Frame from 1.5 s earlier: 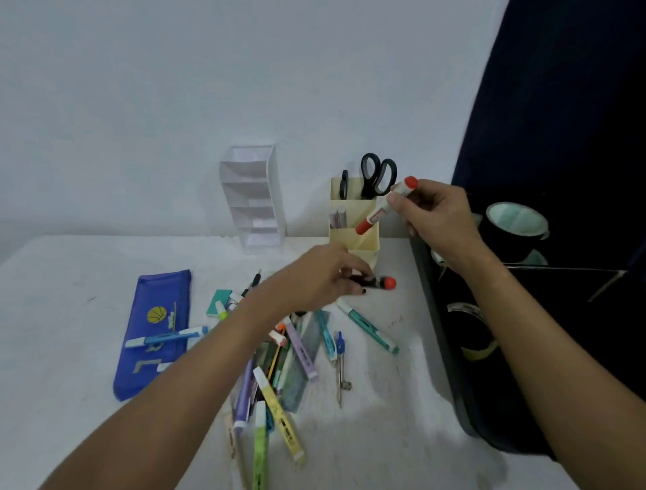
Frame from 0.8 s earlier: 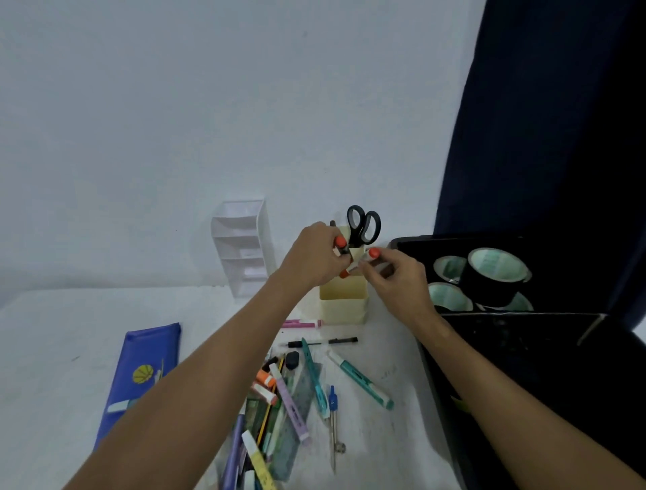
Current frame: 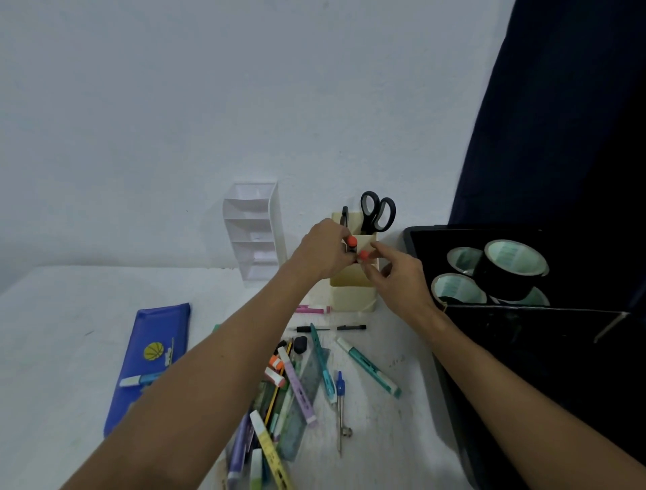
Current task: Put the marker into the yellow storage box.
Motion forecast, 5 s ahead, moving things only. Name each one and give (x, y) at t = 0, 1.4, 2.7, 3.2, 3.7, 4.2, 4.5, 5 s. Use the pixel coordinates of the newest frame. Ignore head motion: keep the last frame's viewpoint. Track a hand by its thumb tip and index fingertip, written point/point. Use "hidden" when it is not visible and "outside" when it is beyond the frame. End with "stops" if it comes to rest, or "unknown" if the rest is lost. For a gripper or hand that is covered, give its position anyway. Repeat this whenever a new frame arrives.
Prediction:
thin black and clear pen: (331, 328) (323, 333) (364, 258) (359, 270) (347, 272) (335, 279) stops
left hand: (359, 254)/(348, 254) (270, 338)/(275, 336) (327, 263)/(323, 258) (337, 270)/(331, 260) (336, 278)/(336, 264) (297, 274)/(310, 266) (229, 291)/(235, 280) (208, 379)/(208, 376)
right hand: (363, 259)/(366, 244) (354, 333)/(352, 332) (365, 255)/(361, 243) (354, 273)/(354, 261) (347, 277)/(343, 261) (346, 281)/(338, 253) (286, 284)/(274, 272) (271, 315)/(244, 308)

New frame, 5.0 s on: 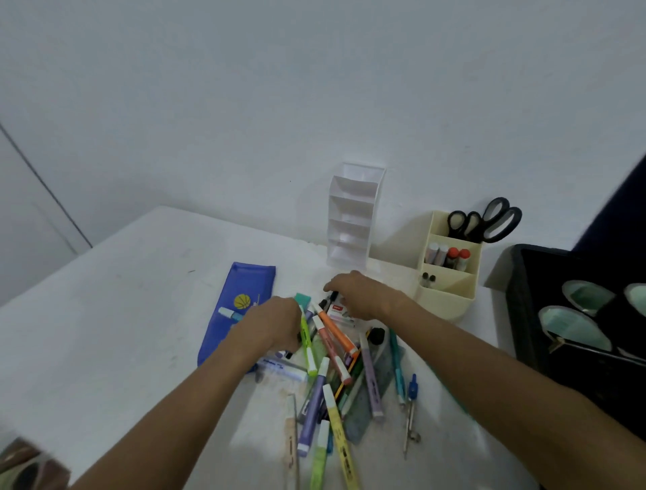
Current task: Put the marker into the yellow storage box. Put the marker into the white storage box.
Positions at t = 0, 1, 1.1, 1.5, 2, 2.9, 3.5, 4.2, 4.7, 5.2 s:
thin black and clear pen: (286, 355) (326, 253) (353, 248) (450, 236) (459, 256) (439, 282) (444, 283) (449, 285) stops
thin black and clear pen: (326, 304) (384, 274) (412, 253) (506, 280) (492, 278) (450, 284) (452, 286) stops
blue highlighter marker: (234, 315) (234, 315) (234, 315) (234, 315) (234, 315) (234, 315) (234, 315) (248, 323) (262, 256) (334, 225)
purple highlighter marker: (297, 331) (297, 331) (297, 331) (297, 331) (297, 331) (297, 331) (289, 339) (282, 347) (314, 276) (351, 237)
left hand: (288, 341)/(287, 338) (327, 225)/(326, 231) (347, 212)/(352, 215) (458, 209)/(460, 205) (471, 244)/(471, 234) (437, 291)/(446, 260) (357, 276)/(367, 257) (225, 318)/(232, 302) (231, 263)/(237, 270) (330, 220)/(336, 213)
right hand: (349, 298)/(325, 284) (387, 254)/(380, 245) (426, 228)/(413, 216) (508, 287)/(499, 276) (494, 281)/(494, 276) (459, 297)/(458, 269) (393, 281)/(391, 252) (286, 352)/(278, 336) (312, 260)/(305, 258) (339, 221)/(328, 223)

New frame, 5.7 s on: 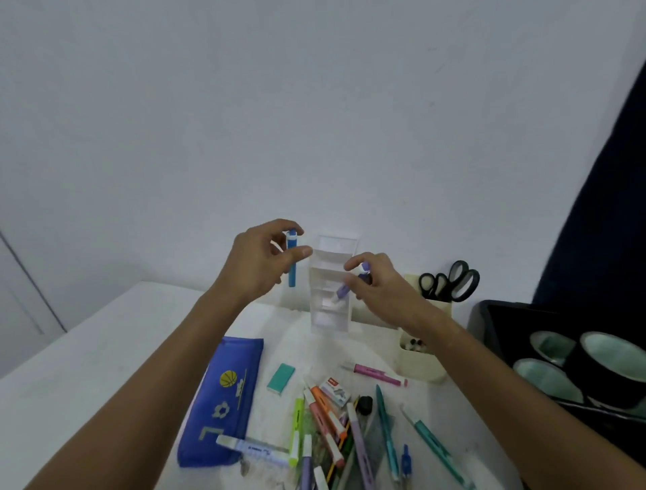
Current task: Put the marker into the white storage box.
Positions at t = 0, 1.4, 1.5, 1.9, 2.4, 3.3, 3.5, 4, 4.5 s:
blue highlighter marker: (292, 260) (308, 261) (307, 261) (310, 263) stops
purple highlighter marker: (349, 286) (320, 264) stops
pale blue highlighter marker: (253, 451) (253, 451) (253, 451) (253, 451) (253, 451) (253, 451) (258, 456) (249, 372) (299, 256)
pink highlighter marker: (374, 374) (374, 374) (374, 374) (374, 374) (374, 374) (357, 367) (359, 367) (354, 359) (342, 290)
left hand: (311, 246)/(303, 231) (313, 264)/(314, 263) (311, 262)/(311, 260) (306, 264)/(308, 265) (315, 266)/(315, 259) (243, 445)/(252, 424) (254, 459)/(259, 443) (234, 379)/(234, 370) (299, 262)/(296, 280)
right hand: (347, 271)/(342, 269) (326, 261)/(319, 265) (325, 261)/(321, 267) (325, 267)/(320, 269) (322, 281)/(321, 259) (372, 374)/(369, 369) (379, 373)/(372, 365) (352, 356)/(348, 344) (353, 285)/(349, 275)

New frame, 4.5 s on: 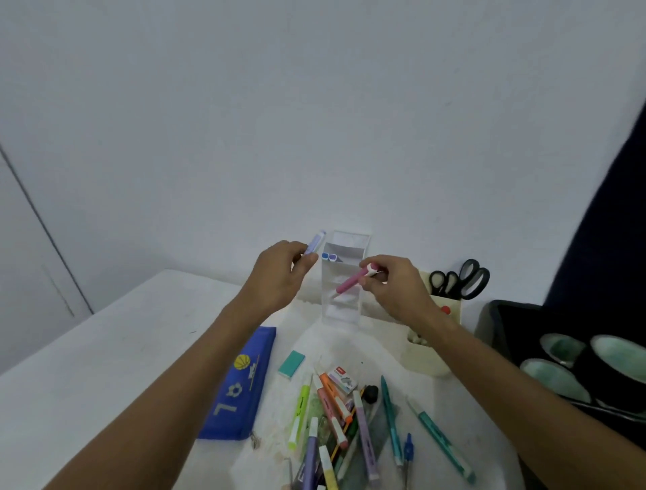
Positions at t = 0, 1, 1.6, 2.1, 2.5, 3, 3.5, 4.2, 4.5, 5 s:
pale blue highlighter marker: (313, 245) (335, 250) (338, 260) stops
pink highlighter marker: (352, 282) (348, 255) (345, 261) stops
neon yellow-green highlighter marker: (299, 413) (299, 413) (299, 413) (299, 413) (299, 413) (299, 413) (299, 404) (306, 267) (315, 267) (318, 273)
orange highlighter marker: (334, 394) (334, 394) (334, 394) (334, 394) (334, 394) (334, 394) (333, 383) (346, 275) (338, 276) (331, 277)
left hand: (312, 252)/(309, 269) (339, 254)/(329, 259) (342, 265)/(336, 251) (342, 264)/(342, 259) (333, 279)/(334, 248) (299, 412)/(281, 421) (295, 422)/(282, 424) (301, 267)/(302, 254) (310, 267)/(313, 257) (317, 275)/(320, 266)
right hand: (364, 276)/(360, 267) (344, 251)/(345, 253) (346, 258)/(339, 248) (352, 270)/(350, 268) (353, 286)/(347, 259) (337, 404)/(344, 393) (338, 399)/(353, 396) (351, 276)/(348, 273) (334, 279)/(335, 268) (328, 280)/(329, 272)

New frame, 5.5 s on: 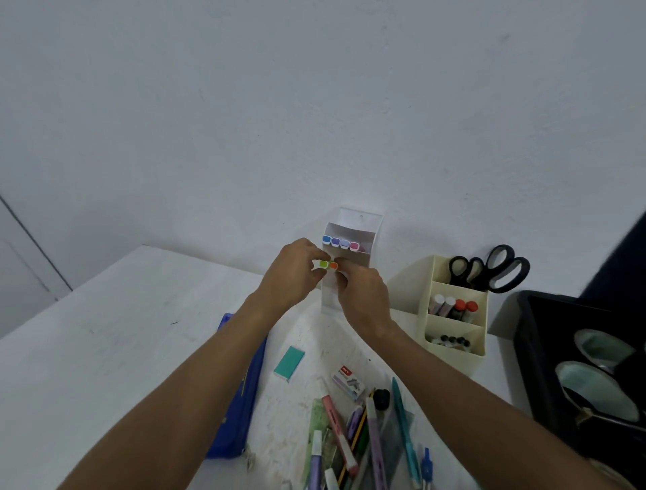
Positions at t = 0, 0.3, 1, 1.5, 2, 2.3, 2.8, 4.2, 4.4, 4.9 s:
coral highlighter marker: (337, 429) (337, 429) (337, 429) (338, 433) (341, 422) (327, 340) (339, 270) (344, 268) stops
lilac highlighter marker: (376, 445) (376, 445) (376, 445) (374, 449) (372, 424) (377, 349) (373, 278) (354, 271) stops
left hand: (327, 267)/(327, 255) (331, 267)/(330, 254) (323, 310)/(320, 283) (321, 401)/(328, 390) (351, 429)/(327, 446) (329, 350)/(315, 363) (329, 265)/(323, 263) (350, 259)/(346, 253) (348, 261)/(344, 258) (346, 278)/(343, 270)
right hand: (333, 272)/(336, 267) (336, 272)/(337, 261) (340, 324)/(338, 298) (366, 447)/(384, 438) (388, 476)/(398, 479) (391, 374)/(396, 390) (380, 283)/(379, 281) (354, 269)/(352, 268) (356, 270)/(353, 270) (355, 274)/(354, 270)

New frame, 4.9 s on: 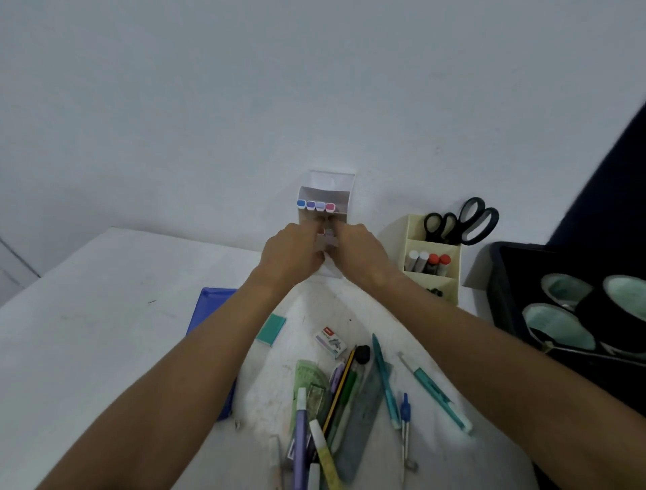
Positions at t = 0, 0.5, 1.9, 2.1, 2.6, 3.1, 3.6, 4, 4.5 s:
purple highlighter marker: (300, 441) (300, 441) (287, 265) (295, 255) (297, 252) (299, 253) (302, 252) (299, 258) (294, 267)
pastel yellow highlighter marker: (325, 458) (325, 458) (336, 267) (326, 252) (319, 255) (312, 253) stops
left hand: (321, 241)/(318, 233) (302, 393)/(289, 393) (281, 269)/(277, 270) (289, 261)/(286, 260) (301, 249)/(297, 242) (307, 249)/(303, 246) (307, 247)/(307, 243) (308, 265)/(305, 240) (267, 432)/(253, 444)
right hand: (330, 236)/(329, 232) (350, 413)/(363, 406) (342, 281)/(347, 276) (336, 272)/(338, 257) (315, 253)/(315, 248) (309, 258)/(311, 250) (311, 259)/(313, 251) (316, 274)/(312, 255) (312, 451)/(318, 452)

